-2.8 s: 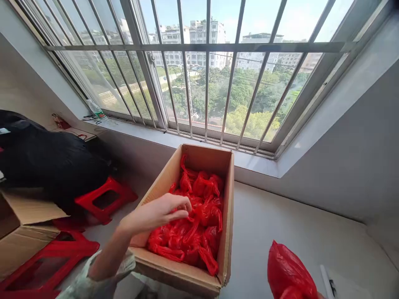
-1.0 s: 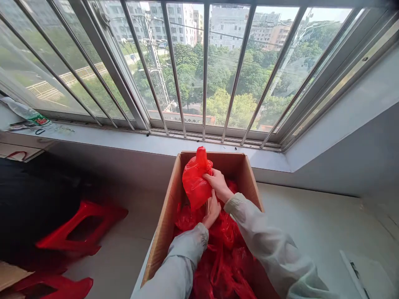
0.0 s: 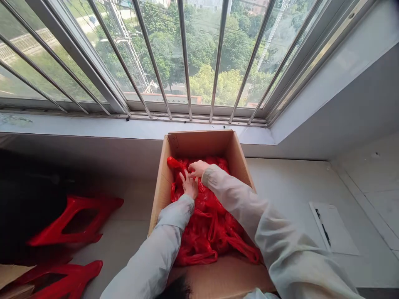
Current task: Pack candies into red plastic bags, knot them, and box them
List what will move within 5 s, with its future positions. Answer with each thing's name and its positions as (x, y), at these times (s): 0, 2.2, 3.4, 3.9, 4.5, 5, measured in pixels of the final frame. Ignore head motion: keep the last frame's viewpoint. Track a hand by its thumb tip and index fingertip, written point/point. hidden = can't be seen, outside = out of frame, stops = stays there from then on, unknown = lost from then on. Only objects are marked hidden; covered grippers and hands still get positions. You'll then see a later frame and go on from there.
black and clear pen: (323, 227) (323, 227) (323, 227) (323, 227) (332, 214) (302, 209)
white notepad: (335, 228) (335, 228) (335, 228) (335, 228) (343, 214) (318, 214)
left hand: (203, 181)/(200, 175) (205, 206)/(205, 198) (200, 189)/(200, 184) unknown
right hand: (191, 178)/(190, 174) (215, 186)/(210, 177) unknown

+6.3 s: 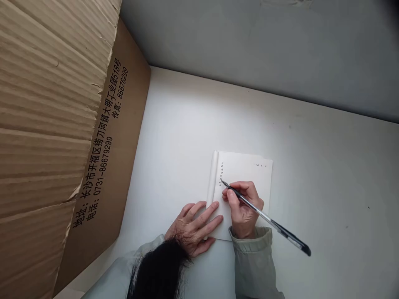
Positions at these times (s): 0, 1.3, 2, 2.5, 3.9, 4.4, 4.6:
black and clear pen: (263, 216) (255, 226) (251, 222) (249, 219) (239, 212) (237, 209) (236, 208)
right hand: (230, 190)/(231, 190) (229, 195)/(227, 204) (229, 196)/(228, 204) (228, 194)/(226, 200) (227, 194)/(226, 205) stops

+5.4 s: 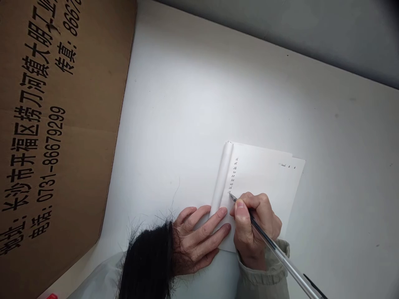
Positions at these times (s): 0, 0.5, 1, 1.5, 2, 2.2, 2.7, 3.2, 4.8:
black and clear pen: (274, 248) hidden (336, 243) (309, 273) outside stops
left hand: (219, 241)/(228, 227) (217, 241)/(228, 227) (206, 238)/(223, 227) unknown
right hand: (242, 202)/(242, 217) (258, 202)/(256, 217) (286, 220)/(286, 242) (290, 234)/(277, 236) outside/(257, 293) outside/(221, 298) outside outside unknown

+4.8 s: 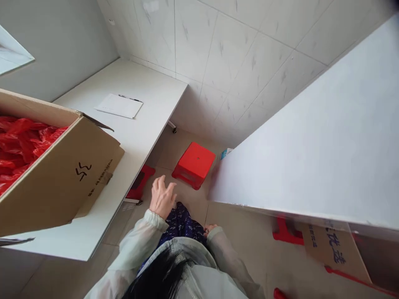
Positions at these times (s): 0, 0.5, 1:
left hand: (171, 193)/(174, 186) (203, 230)/(204, 221) (283, 274)/(280, 263)

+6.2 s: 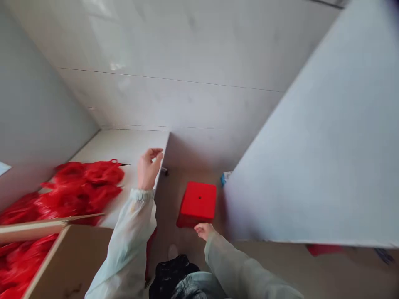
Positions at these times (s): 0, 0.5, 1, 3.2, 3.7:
left hand: (162, 157)/(161, 155) outside outside outside outside
right hand: (180, 220)/(181, 218) (341, 294)/(337, 292) unknown

